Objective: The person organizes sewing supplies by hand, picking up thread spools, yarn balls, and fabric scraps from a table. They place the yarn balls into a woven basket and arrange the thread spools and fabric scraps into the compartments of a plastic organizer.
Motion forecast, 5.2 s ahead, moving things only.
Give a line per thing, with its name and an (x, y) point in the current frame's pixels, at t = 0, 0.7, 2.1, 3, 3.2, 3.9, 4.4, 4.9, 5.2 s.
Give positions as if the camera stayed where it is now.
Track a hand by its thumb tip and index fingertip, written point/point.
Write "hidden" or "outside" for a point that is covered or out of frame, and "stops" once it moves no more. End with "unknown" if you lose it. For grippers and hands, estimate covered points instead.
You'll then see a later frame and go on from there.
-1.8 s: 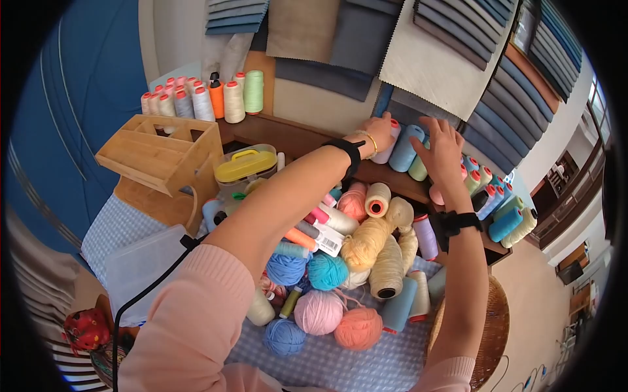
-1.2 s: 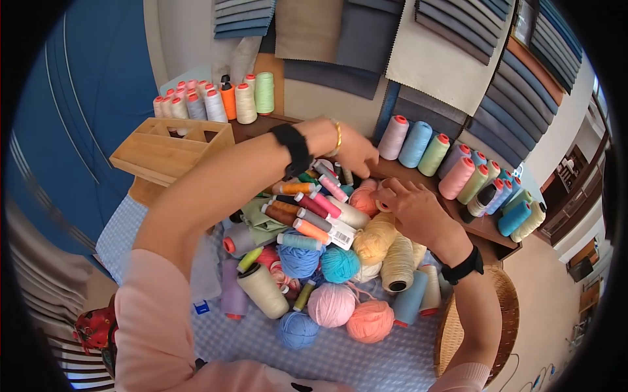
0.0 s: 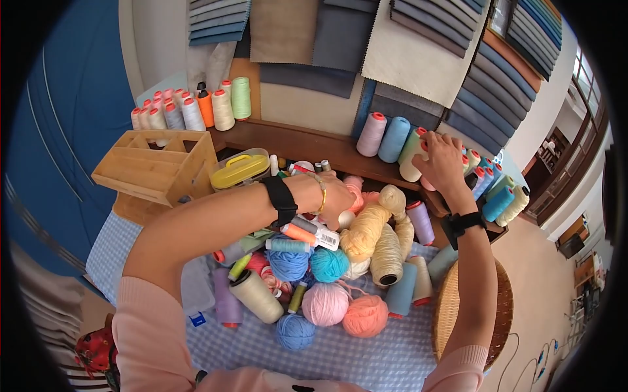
pale yellow thread cone with red core: (424, 154) (415, 166) (415, 160) stops
white thread cone with red core: (344, 218) (354, 191) (394, 157) (390, 157) (368, 164) stops
pale lilac thread cone: hidden hidden hidden hidden hidden hidden (311, 194) (322, 190) (362, 152)
small red thread spool: hidden hidden (306, 172) (304, 174) (309, 179) (322, 177) hidden hidden hidden
left hand: (324, 228)/(325, 207) (345, 208)/(345, 179) (299, 167)/(305, 154) (288, 174)/(308, 177) (301, 168)/(310, 175) (293, 175)/(320, 162) (286, 179)/(310, 175) (290, 178)/(310, 174) (303, 188)/(317, 192)
right hand: (418, 158)/(425, 139) (418, 165)/(424, 136) (391, 160)/(403, 130) (396, 160)/(405, 126) (368, 180)/(366, 155) (335, 218)/(327, 197) (331, 217)/(320, 184) (339, 201)/(337, 179) (380, 155)/(379, 135)

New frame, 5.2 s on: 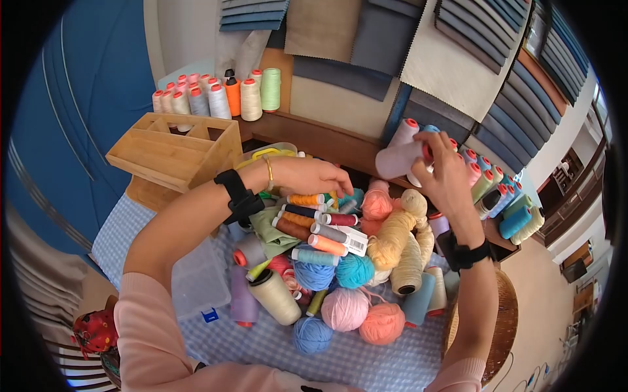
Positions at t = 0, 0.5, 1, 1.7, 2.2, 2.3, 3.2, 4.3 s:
grey thread cone with red core: (250, 252) (250, 252) (250, 252) (256, 259) (240, 249) (261, 235) (367, 129) (247, 322)
left hand: (334, 189)/(347, 195) (339, 194)/(345, 199) (339, 188)/(343, 187) (260, 278)/(260, 237) (229, 254)/(239, 214) (244, 242)/(258, 192) (243, 234)/(239, 208) (221, 352)/(199, 261)
right hand: (417, 164)/(417, 144) (413, 149)/(414, 136) (410, 150)/(411, 124) (329, 300)/(307, 273) (336, 303)/(316, 248) (304, 292)/(298, 214) (354, 131)/(374, 117) outside/(286, 313)

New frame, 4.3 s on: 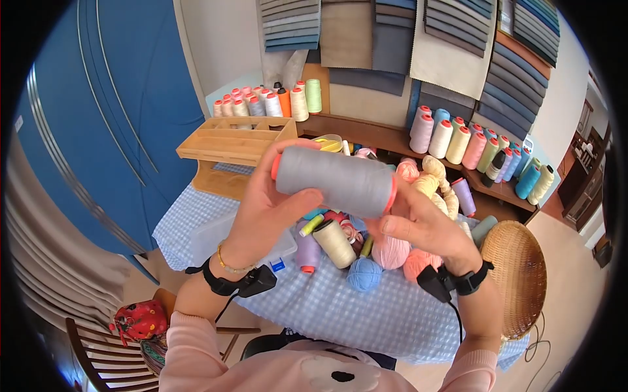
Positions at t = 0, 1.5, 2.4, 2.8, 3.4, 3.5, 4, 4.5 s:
grey thread cone with red core: (336, 182) (338, 212) (345, 238) (372, 220) (394, 208) (397, 208) (391, 206) (366, 231)
clear plastic organizer box: (231, 240) (231, 240) (231, 240) (231, 240) (238, 238) (236, 234) (249, 214) (249, 214)
left hand: (322, 196)/(313, 145) (334, 231)/(323, 193) (337, 265)/(331, 214) (277, 258)/(257, 198) (214, 276)/(203, 238) (208, 266)/(199, 232) (248, 241)/(251, 193) (355, 251)/(371, 213)
right hand: (390, 228)/(356, 176) (360, 267)/(364, 264) (370, 287)/(373, 220) (371, 255)/(380, 205) (391, 238)/(405, 194) (394, 236)/(409, 193) (390, 235)/(403, 194) (377, 266)/(385, 212)

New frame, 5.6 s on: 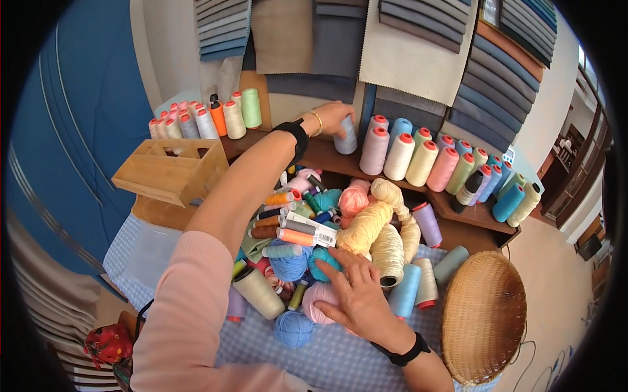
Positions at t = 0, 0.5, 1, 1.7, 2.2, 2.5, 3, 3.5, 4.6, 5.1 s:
grey thread cone with black core: hidden hidden hidden (242, 218) (244, 215) (221, 187) (305, 132) (327, 133) stops
left hand: (342, 137)/(352, 120) (355, 137)/(363, 113) (353, 134)/(349, 99) (241, 232)/(243, 211) (240, 222)/(240, 204) (212, 186)/(216, 168) (310, 122)/(307, 112) (333, 128)/(330, 109) (226, 240)/(239, 233) (209, 241)/(227, 228)
right hand: (317, 306)/(323, 262) (317, 305)/(323, 262) (319, 305)/(321, 262) (321, 306)/(323, 262) (320, 305)/(322, 263) (320, 305)/(321, 264) (320, 305)/(322, 263) (320, 306)/(321, 263) (318, 288)/(307, 250) (322, 294)/(313, 259)

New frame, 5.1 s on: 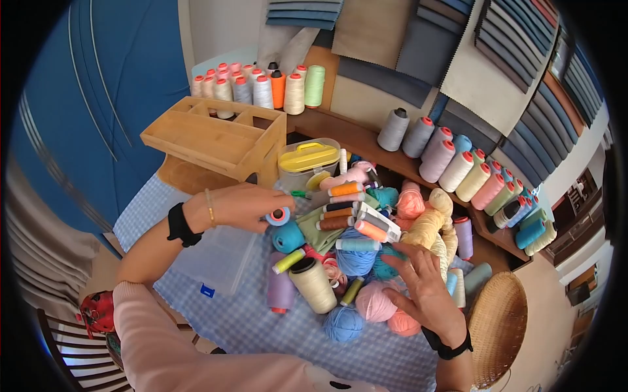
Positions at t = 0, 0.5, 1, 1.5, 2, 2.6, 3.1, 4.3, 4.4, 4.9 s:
light blue thread cone: (279, 213) (339, 135) (369, 121) (378, 120) stops
turquoise thread cone: (287, 236) (287, 236) (287, 236) (287, 236) (287, 236) (287, 236) (286, 233) (342, 124) (346, 118) (360, 115)
left hand: (264, 224)/(287, 212) (336, 147)/(338, 119) (375, 119)/(364, 100) (382, 124)/(371, 106) (391, 142)/(369, 108) (353, 181)/(350, 166) (279, 249)/(279, 222) (338, 125)/(344, 102) (347, 120)/(351, 99) (363, 116)/(364, 94)
right hand: (388, 293)/(389, 259) (396, 291)/(396, 256) (397, 285)/(398, 249) stops

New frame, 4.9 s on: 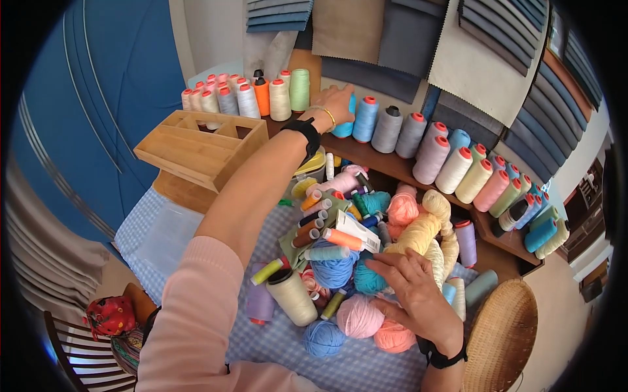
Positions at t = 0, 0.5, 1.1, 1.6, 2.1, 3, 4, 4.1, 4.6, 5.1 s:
cream thread cone with black core: (292, 297) (292, 297) (292, 297) (301, 312) (293, 310) (277, 212) (322, 111) stops
left hand: (349, 117)/(349, 93) (344, 125)/(332, 91) (323, 198)/(330, 159) (289, 308)/(310, 299) (272, 315)/(305, 299) (281, 229)/(274, 183) (332, 113)/(311, 95) (332, 112)/(309, 94) (336, 109)/(305, 71) (251, 313)/(269, 306)

